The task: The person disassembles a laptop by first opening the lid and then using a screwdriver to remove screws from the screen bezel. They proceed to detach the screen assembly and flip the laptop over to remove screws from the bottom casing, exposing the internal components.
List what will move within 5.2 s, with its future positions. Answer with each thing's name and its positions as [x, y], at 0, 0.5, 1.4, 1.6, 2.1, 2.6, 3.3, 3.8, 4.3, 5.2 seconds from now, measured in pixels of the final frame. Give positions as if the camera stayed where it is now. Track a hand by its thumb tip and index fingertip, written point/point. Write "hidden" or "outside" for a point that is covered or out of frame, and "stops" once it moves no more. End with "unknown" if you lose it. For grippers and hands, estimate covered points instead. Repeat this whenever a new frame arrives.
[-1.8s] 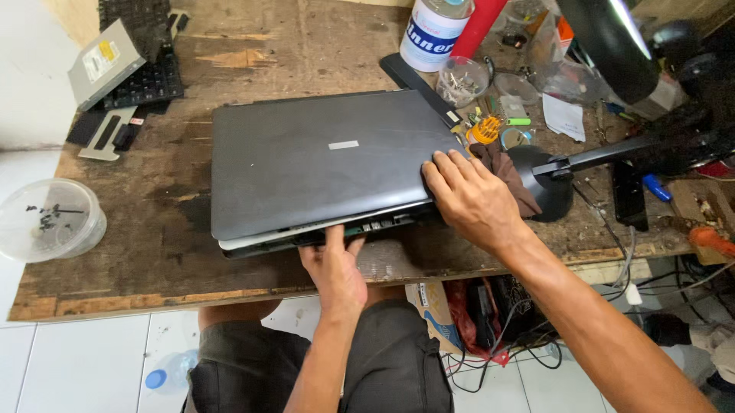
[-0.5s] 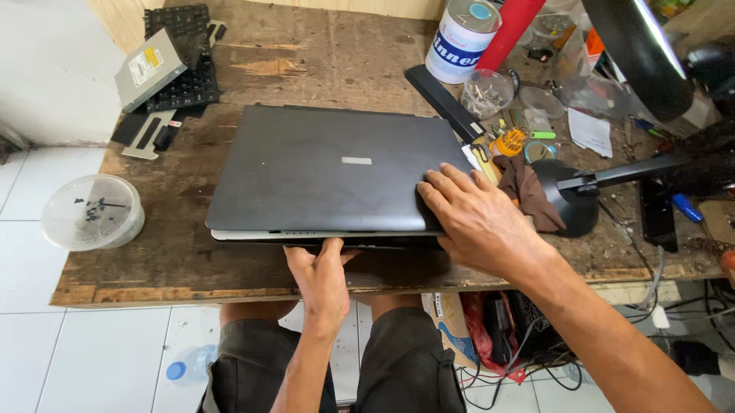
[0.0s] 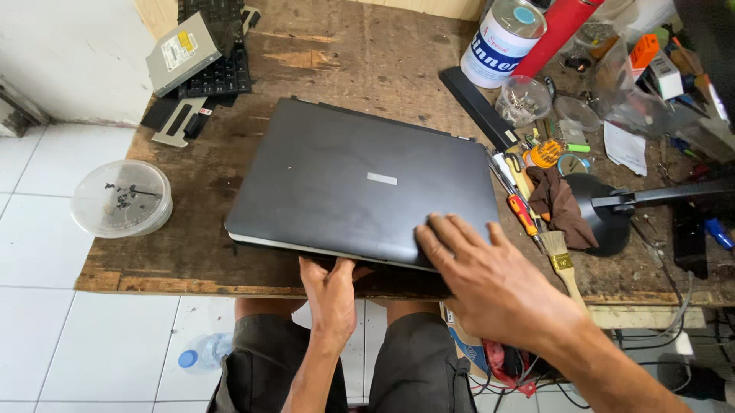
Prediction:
left hand: [351, 263]/[337, 232] [346, 259]/[337, 248] [347, 257]/[336, 272] [348, 247]/[345, 279] [359, 254]/[352, 247] [368, 246]/[361, 250] [359, 248]/[354, 260] [365, 249]/[360, 248] [367, 247]/[360, 249] [353, 241]/[359, 263]
right hand: [444, 302]/[417, 228] [408, 269]/[388, 238] [407, 261]/[396, 239] [402, 264]/[393, 239] [400, 264]/[387, 246] [413, 253]/[400, 236] [466, 258]/[495, 231] [457, 256]/[495, 227] [376, 246]/[393, 221] [370, 250]/[380, 222]

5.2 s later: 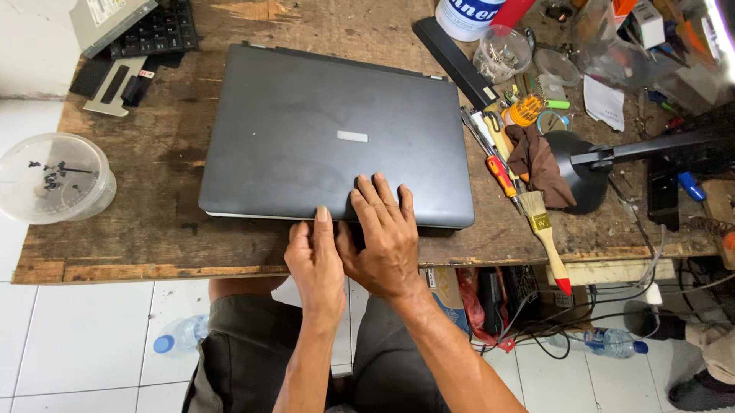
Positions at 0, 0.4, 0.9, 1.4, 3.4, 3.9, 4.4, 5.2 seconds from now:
gray Toshiba laptop: [339, 140] [341, 137] [339, 138] [341, 133] [339, 97] [345, 105] [338, 113] [341, 112]
left hand: [324, 213]/[332, 236] [321, 214]/[329, 239] [334, 223]/[335, 229] [333, 212]/[331, 236] [339, 217]/[336, 234] [350, 250]/[345, 262] [348, 251]/[345, 262] [323, 254]/[312, 268]
right hand: [342, 221]/[351, 191] [352, 224]/[350, 193] [348, 221]/[350, 192] [356, 162]/[371, 131] unknown

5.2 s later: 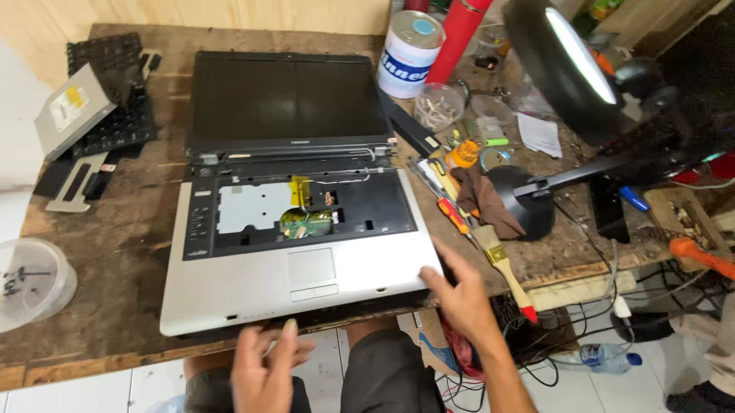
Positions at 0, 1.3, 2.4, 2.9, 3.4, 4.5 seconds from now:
left hand: [290, 325]/[281, 339] [221, 321]/[177, 299] [274, 327]/[266, 299] [244, 318]/[261, 299] [265, 316]/[254, 295] [226, 326]/[215, 283]
right hand: [424, 270]/[433, 238] [412, 284]/[417, 261] [432, 275]/[434, 254] [430, 277]/[431, 263] [428, 283]/[435, 253] [419, 300]/[423, 273]

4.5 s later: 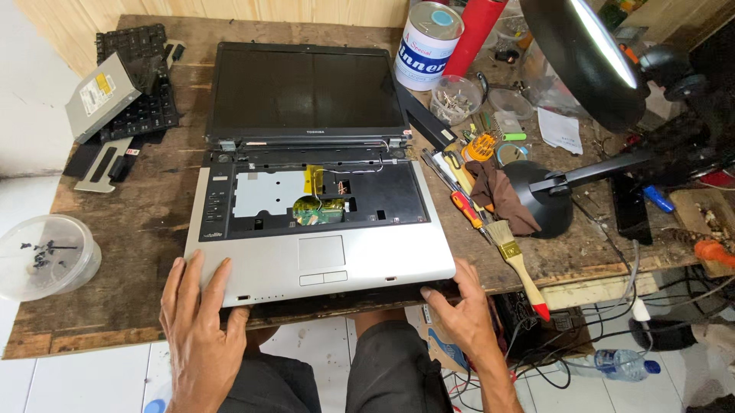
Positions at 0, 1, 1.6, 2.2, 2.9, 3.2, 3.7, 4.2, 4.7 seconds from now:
gray Toshiba laptop: [315, 170] [316, 170] [315, 173] [314, 174] [314, 173] [316, 167] [322, 176] [326, 179] [335, 203]
left hand: [237, 306]/[228, 264] [225, 310]/[213, 271] [215, 297]/[198, 274] [202, 310]/[199, 274] [184, 299]/[192, 269] [163, 270]/[190, 252] [203, 307]/[203, 303] [216, 178]/[210, 176] [233, 226]/[213, 212]
right hand: [427, 291]/[432, 265] [427, 289]/[434, 260] [436, 280]/[431, 260] [435, 280]/[437, 257] [445, 270]/[445, 243] [437, 269]/[440, 241] [452, 289]/[455, 260] [448, 243]/[452, 227] [463, 277]/[465, 255]

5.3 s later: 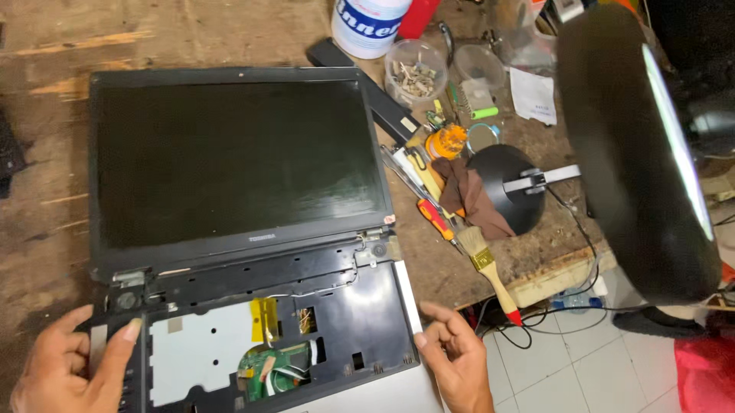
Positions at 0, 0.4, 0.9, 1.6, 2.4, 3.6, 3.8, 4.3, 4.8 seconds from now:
red and yellow screwdriver: [435, 219] [435, 219] [435, 219] [435, 219] [435, 219] [435, 219] [435, 219] [435, 219] [451, 209]
left hand: [133, 328]/[86, 313] [128, 325]/[85, 308] [125, 325]/[79, 309] [123, 330]/[85, 309] [126, 328]/[84, 310] [126, 327]/[82, 312] [125, 328]/[84, 310] [125, 328]/[82, 305] [346, 287]/[348, 244]
right hand: [420, 335]/[423, 306] [414, 330]/[414, 299] [415, 332]/[415, 300] [419, 335]/[417, 303] [416, 333]/[414, 300] [415, 332]/[414, 299] [415, 332]/[415, 299] [443, 282]/[437, 270] [452, 221]/[459, 194]

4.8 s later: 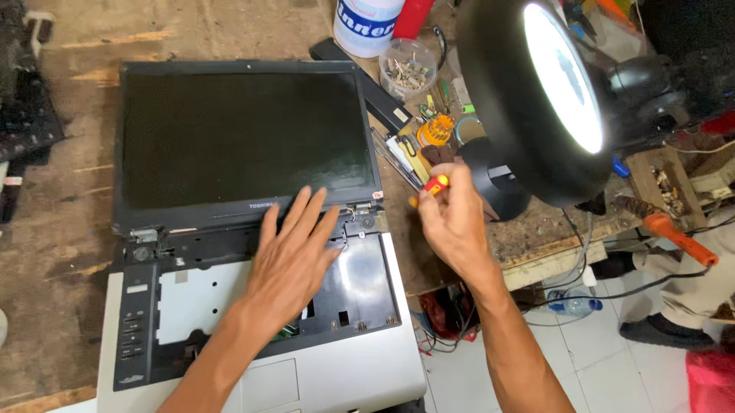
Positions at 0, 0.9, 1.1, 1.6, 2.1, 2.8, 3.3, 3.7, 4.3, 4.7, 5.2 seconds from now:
red and yellow screwdriver: [432, 188] [400, 206] [378, 187] [376, 199] [371, 195] [376, 196] [380, 193] [385, 195] [389, 190] stops
left hand: [332, 251]/[335, 213] [348, 237]/[341, 193] stops
right hand: [430, 195]/[437, 171] [391, 209]/[390, 200] [362, 185]/[379, 189] [369, 205]/[369, 199] [367, 211]/[364, 196] [368, 210]/[365, 192] [349, 198]/[368, 189] [365, 195]/[375, 189] [360, 191]/[375, 175] [371, 192]/[378, 183] [380, 199]/[378, 179]

